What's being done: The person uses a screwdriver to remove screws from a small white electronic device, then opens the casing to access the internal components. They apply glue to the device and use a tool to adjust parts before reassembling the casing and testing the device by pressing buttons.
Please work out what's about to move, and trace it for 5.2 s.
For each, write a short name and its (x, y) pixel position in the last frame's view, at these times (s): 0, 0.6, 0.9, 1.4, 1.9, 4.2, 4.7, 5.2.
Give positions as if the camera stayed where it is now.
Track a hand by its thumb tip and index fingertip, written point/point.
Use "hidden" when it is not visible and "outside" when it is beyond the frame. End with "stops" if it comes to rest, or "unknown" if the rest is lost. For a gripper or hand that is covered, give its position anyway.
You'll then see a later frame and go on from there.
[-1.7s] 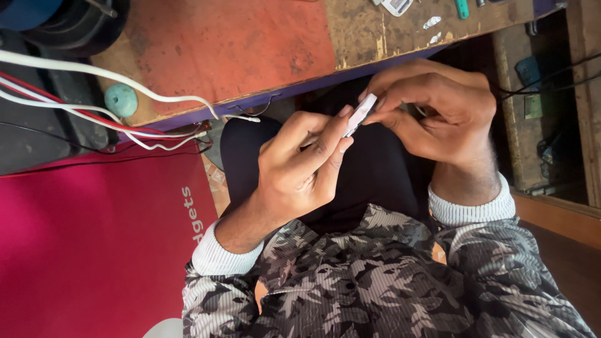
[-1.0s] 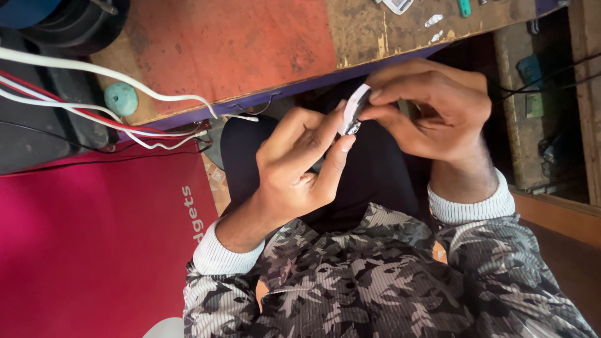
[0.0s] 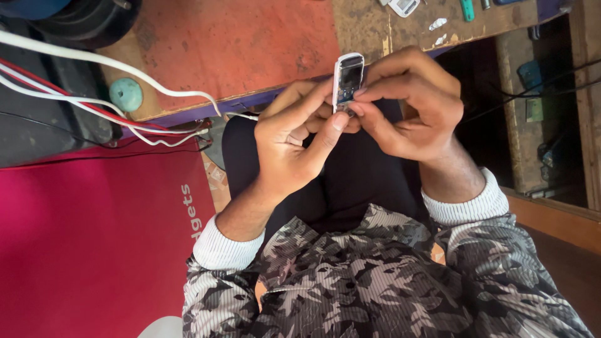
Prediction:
small white mobile phone: (347, 84) (341, 92) (340, 98) (350, 95) (341, 91) (263, 7) (262, 10) (272, 17)
left hand: (341, 115)/(338, 76) (335, 109)/(336, 88) (335, 110)/(335, 99) (344, 110)/(347, 95) (337, 111)/(333, 87) (257, 32)/(260, 8) (257, 34)/(260, 11) (257, 37)/(270, 16)
right hand: (352, 106)/(364, 90) (348, 102)/(350, 89) (348, 106)/(349, 94) (348, 100)/(354, 98) (353, 105)/(364, 77) unknown

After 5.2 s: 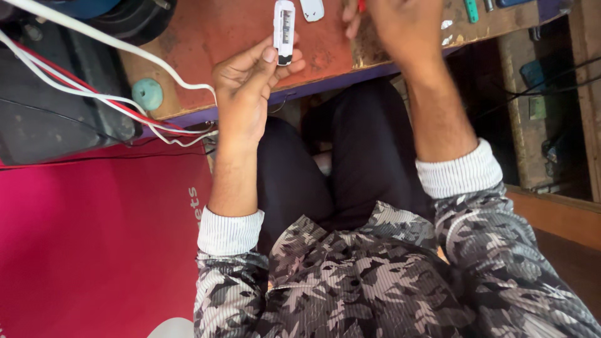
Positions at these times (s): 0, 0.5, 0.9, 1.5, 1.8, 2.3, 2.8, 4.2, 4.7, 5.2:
small white mobile phone: (284, 33) (318, 50) (327, 49) (334, 61) (333, 63) (349, 65) (343, 69) (342, 74) stops
red phone battery: hidden (349, 53) (335, 58) (338, 66) hidden hidden hidden hidden hidden hidden
left hand: (270, 51)/(282, 32) (298, 70)/(316, 53) (313, 73)/(324, 52) (327, 86)/(333, 62) (333, 86)/(334, 64) (339, 88)/(331, 65) (336, 92)/(332, 60) (336, 88)/(337, 60) (335, 89)/(336, 61) (332, 89)/(330, 61)

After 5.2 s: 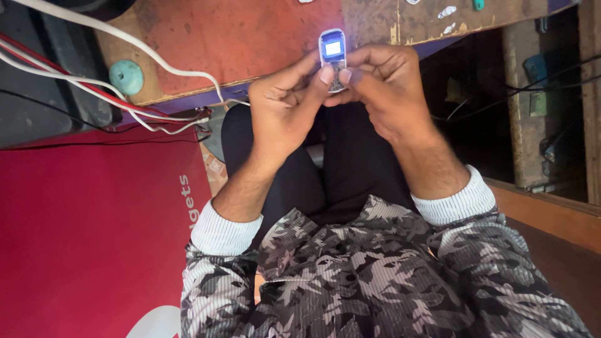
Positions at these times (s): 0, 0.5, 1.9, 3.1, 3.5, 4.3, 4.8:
small white mobile phone: (333, 60) (336, 63) (335, 62) (326, 70) (329, 67) (328, 63) (330, 62)
right hand: (344, 69)/(335, 65) (344, 67)/(336, 64) (342, 67)/(335, 64) (333, 77)/(329, 71) (336, 72)/(333, 72) (338, 69)/(331, 64) (341, 68)/(332, 62)

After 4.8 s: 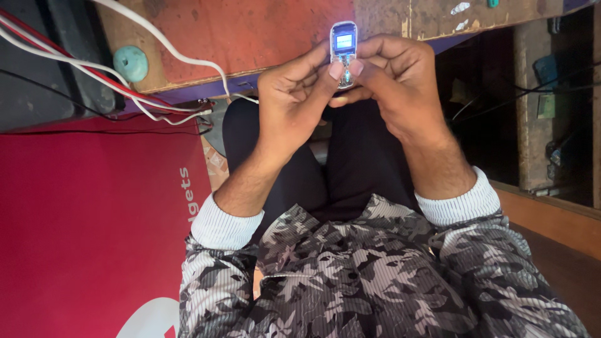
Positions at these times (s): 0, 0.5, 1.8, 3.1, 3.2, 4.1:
small white mobile phone: (344, 54) (344, 52) (342, 59) (338, 65) stops
left hand: (336, 70)/(337, 34) (336, 67)/(337, 30) (335, 72)/(338, 38) (331, 74)/(336, 49) (332, 74)/(337, 47) (330, 74)/(336, 52)
right hand: (355, 61)/(345, 55) (352, 61)/(343, 53) (348, 66)/(344, 62) (343, 72)/(341, 67) stops

